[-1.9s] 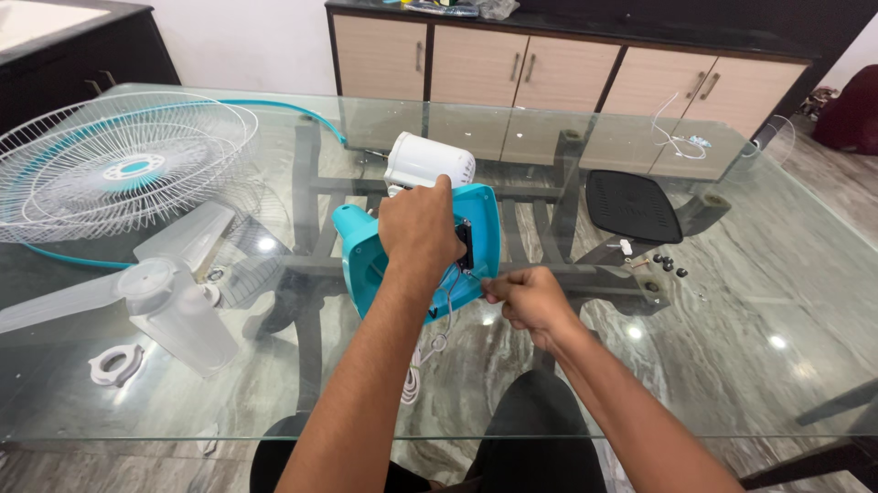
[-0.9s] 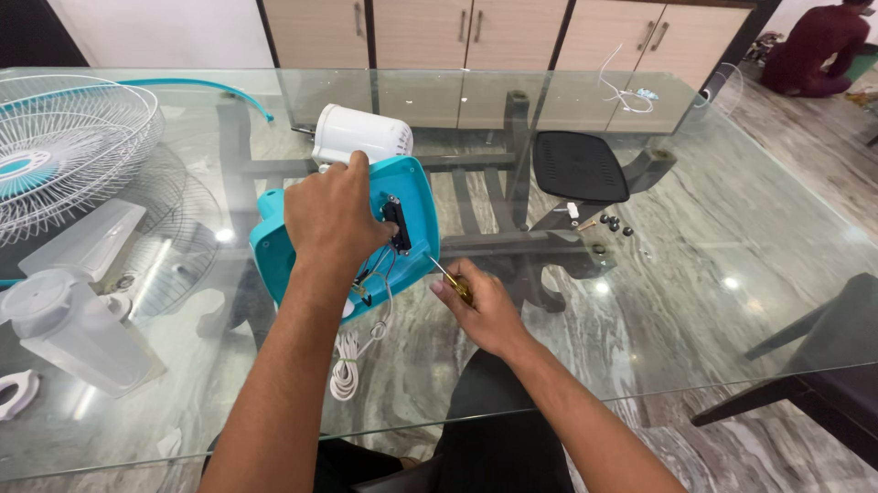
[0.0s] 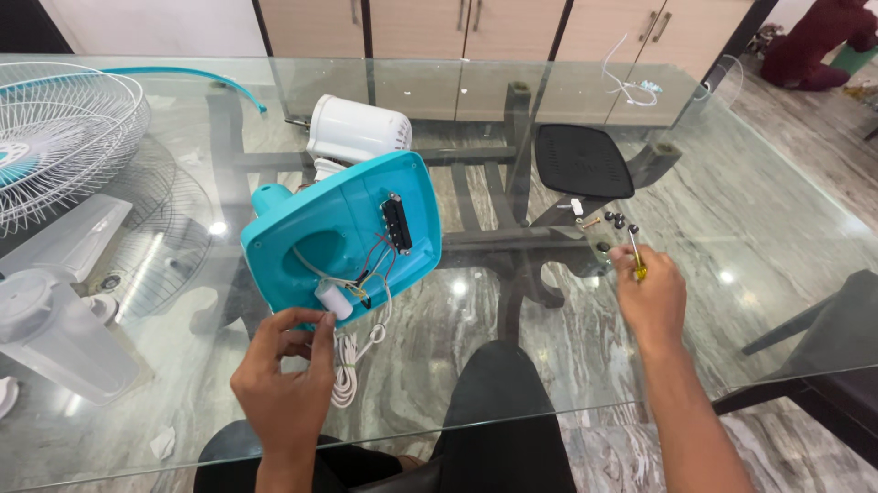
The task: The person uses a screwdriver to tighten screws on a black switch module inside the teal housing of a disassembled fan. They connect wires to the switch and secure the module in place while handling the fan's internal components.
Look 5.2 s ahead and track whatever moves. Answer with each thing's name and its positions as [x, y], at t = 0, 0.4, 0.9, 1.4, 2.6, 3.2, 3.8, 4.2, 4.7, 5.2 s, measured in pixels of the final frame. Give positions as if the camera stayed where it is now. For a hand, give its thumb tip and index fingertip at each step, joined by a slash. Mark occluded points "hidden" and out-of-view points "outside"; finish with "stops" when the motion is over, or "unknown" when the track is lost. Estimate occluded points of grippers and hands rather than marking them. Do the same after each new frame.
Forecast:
yellow-handled screwdriver: [638, 262] [636, 258] [626, 251] [436, 315] [379, 327] [400, 270] [388, 286] [389, 282] [398, 288] [391, 298]
bundled white power cord: [344, 373] [344, 373] [344, 373] [344, 373] [350, 367] [173, 347] [202, 339] [215, 343] stops
left hand: [329, 319]/[312, 317] [359, 308]/[308, 285] [352, 305]/[316, 294] [347, 309]/[322, 289] [301, 335]/[279, 321] [199, 356]/[161, 351] [247, 326]/[209, 306] [268, 344]/[232, 335] [346, 318]/[305, 283] [344, 296]/[304, 286]
right hand: [612, 251]/[623, 248] [609, 256]/[629, 251] [607, 250]/[618, 256] [434, 351]/[405, 328] [374, 352]/[352, 329] [370, 284]/[369, 249] [364, 302]/[358, 277] [365, 296]/[359, 272] [394, 298]/[371, 283] [391, 311]/[348, 247]

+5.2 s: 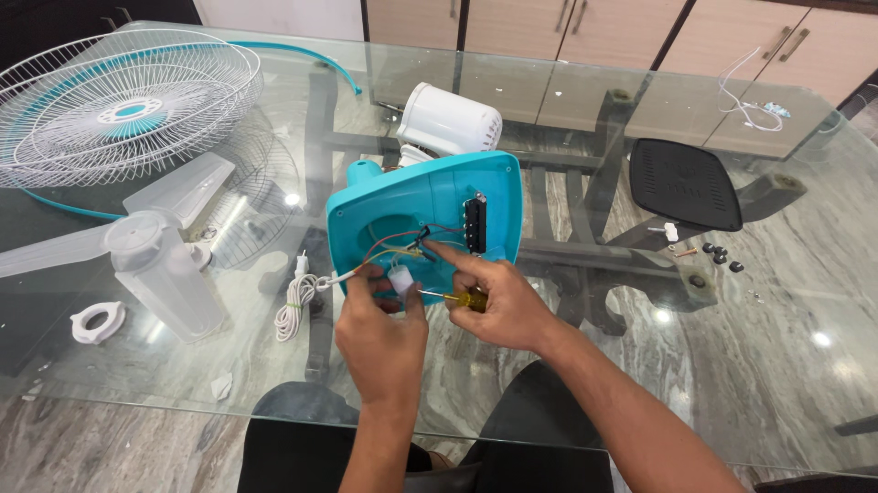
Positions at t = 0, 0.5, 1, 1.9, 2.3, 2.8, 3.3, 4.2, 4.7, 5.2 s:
yellow-handled screwdriver: [461, 297] [462, 296] [463, 294] [460, 292] [462, 291] [473, 269] [483, 262] [460, 255] [460, 242] [477, 239]
white cylindrical capacitor: [402, 281] [414, 278] [405, 278] [404, 271] [399, 255] [397, 255] stops
left hand: [417, 286]/[381, 270] [413, 278]/[400, 249] [384, 286]/[398, 255] [411, 284]/[402, 247] [408, 267]/[390, 233] [409, 266]/[391, 242] [411, 269]/[391, 245] [411, 266]/[386, 245] [409, 265]/[380, 250] [416, 264]/[381, 250]
right hand: [458, 310]/[428, 239] [459, 309]/[436, 227] [459, 308]/[436, 227] [453, 303]/[443, 218] [449, 300]/[442, 223] [446, 281]/[452, 268] [457, 265]/[458, 254] [432, 259]/[432, 235] [429, 241]/[440, 229] [450, 243]/[457, 230]

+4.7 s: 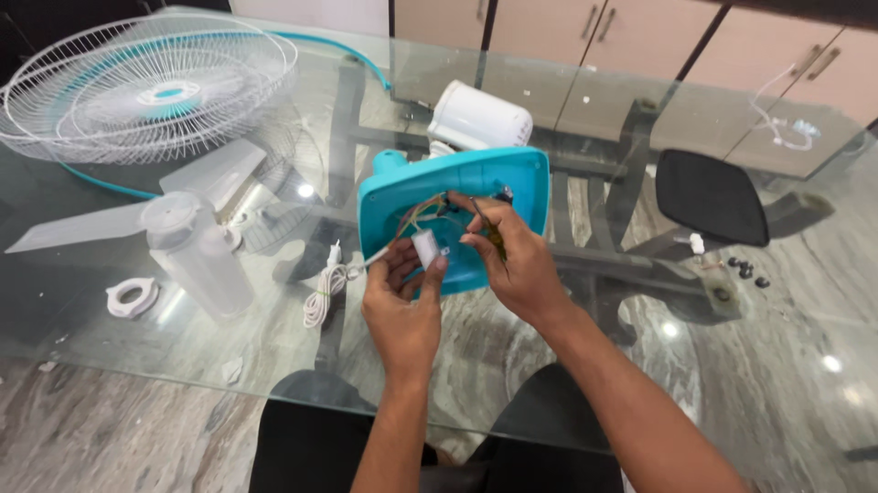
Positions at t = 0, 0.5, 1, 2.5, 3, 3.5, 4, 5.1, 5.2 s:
white cylindrical capacitor: [427, 249] [427, 250] [447, 264] [415, 218] [412, 215] [424, 218] stops
left hand: [441, 257]/[411, 240] [448, 256]/[413, 240] [472, 287]/[438, 247] [435, 220]/[406, 200] [427, 216]/[407, 199] [433, 220]/[422, 195] [434, 218]/[421, 193] [431, 221]/[414, 198] [430, 220]/[413, 198]
right hand: [464, 234]/[475, 223] [484, 237]/[490, 225] [479, 239]/[490, 228] [469, 245]/[478, 236] [459, 259]/[463, 238] [467, 244]/[474, 233] [465, 243]/[468, 233] [456, 220]/[459, 211] [456, 219]/[459, 212]

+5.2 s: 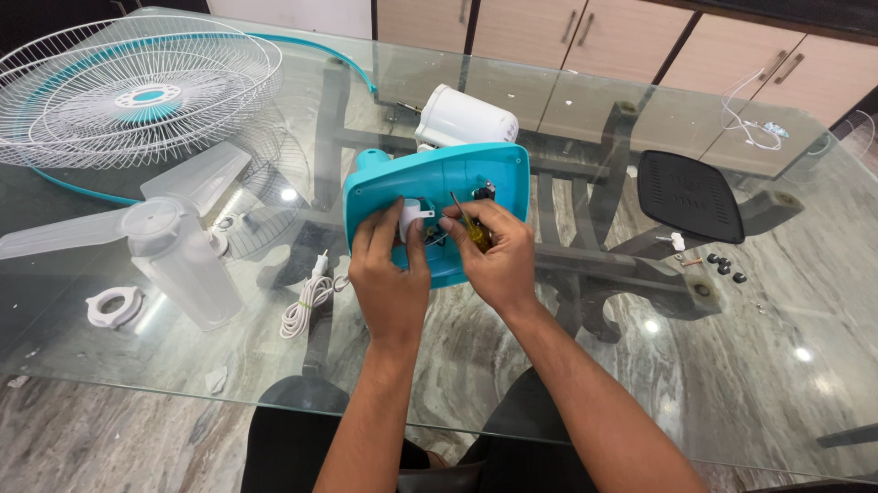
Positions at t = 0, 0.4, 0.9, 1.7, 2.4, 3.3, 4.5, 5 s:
white cylindrical capacitor: [412, 218] [406, 215] [421, 213] [424, 233] [393, 230] [401, 213] stops
left hand: [418, 222]/[401, 200] [418, 222]/[394, 204] [418, 229]/[414, 200] [418, 243]/[418, 225] [409, 237]/[388, 215] [414, 222]/[388, 206] [422, 221]/[407, 197] [420, 217]/[401, 195]

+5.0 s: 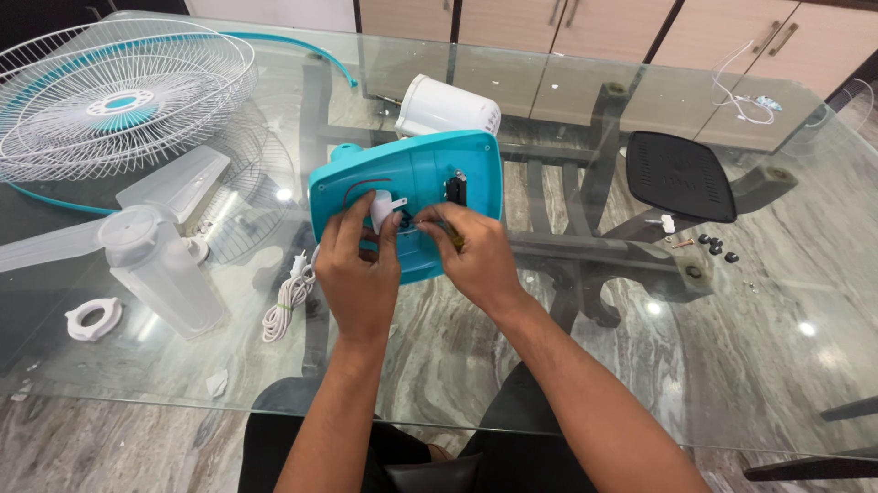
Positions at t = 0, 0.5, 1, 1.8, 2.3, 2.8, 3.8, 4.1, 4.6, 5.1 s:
yellow-handled screwdriver: [453, 236] [446, 222] [446, 216] [445, 213] [436, 217] [444, 211] [476, 200] [463, 209] [456, 196] [457, 238]
right hand: [422, 226]/[422, 217] [412, 210]/[409, 199] [411, 206]/[411, 198] [411, 204]/[413, 196] [406, 204]/[411, 198] [400, 205]/[412, 200] [451, 188]/[453, 155] [453, 190]/[477, 145] [441, 215]/[458, 156] [425, 228]/[429, 221]

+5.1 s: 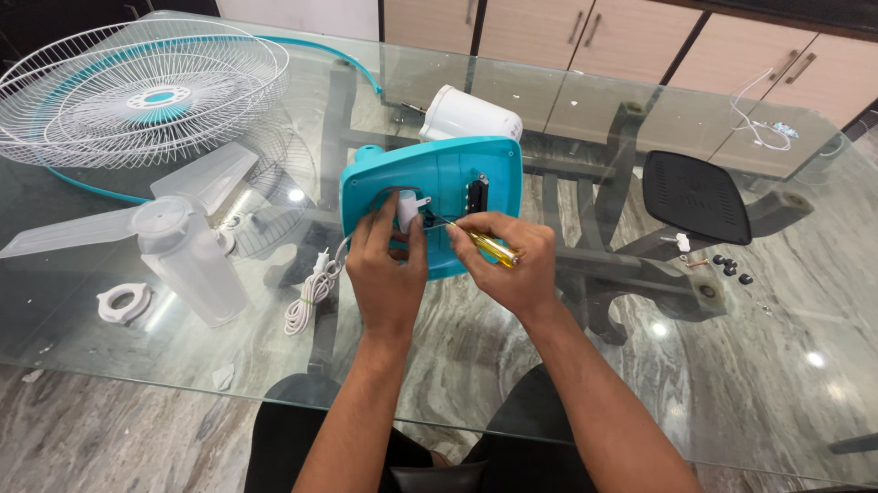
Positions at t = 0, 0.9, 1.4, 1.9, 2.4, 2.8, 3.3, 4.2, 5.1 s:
yellow-handled screwdriver: [484, 242] [475, 236] [474, 240] [471, 235] [472, 235] [462, 230] [459, 235] [463, 234] [473, 218]
white cylindrical capacitor: [407, 208] [409, 210] [408, 210] [407, 210] [405, 208] [402, 208] [401, 206] [417, 211] [428, 217]
left hand: [418, 218]/[397, 190] [419, 219]/[398, 191] [419, 219]/[398, 191] [418, 218]/[398, 191] [417, 217]/[396, 191] [414, 218]/[393, 189] [413, 219]/[386, 187] [411, 215]/[416, 188] [430, 219]/[422, 192]
right hand: [453, 232]/[458, 225] [445, 234]/[458, 210] [448, 232]/[462, 213] [454, 235]/[456, 217] [447, 229]/[457, 221] [454, 236]/[472, 215] [443, 235]/[466, 238] [438, 229]/[451, 213] [456, 217]/[469, 194]

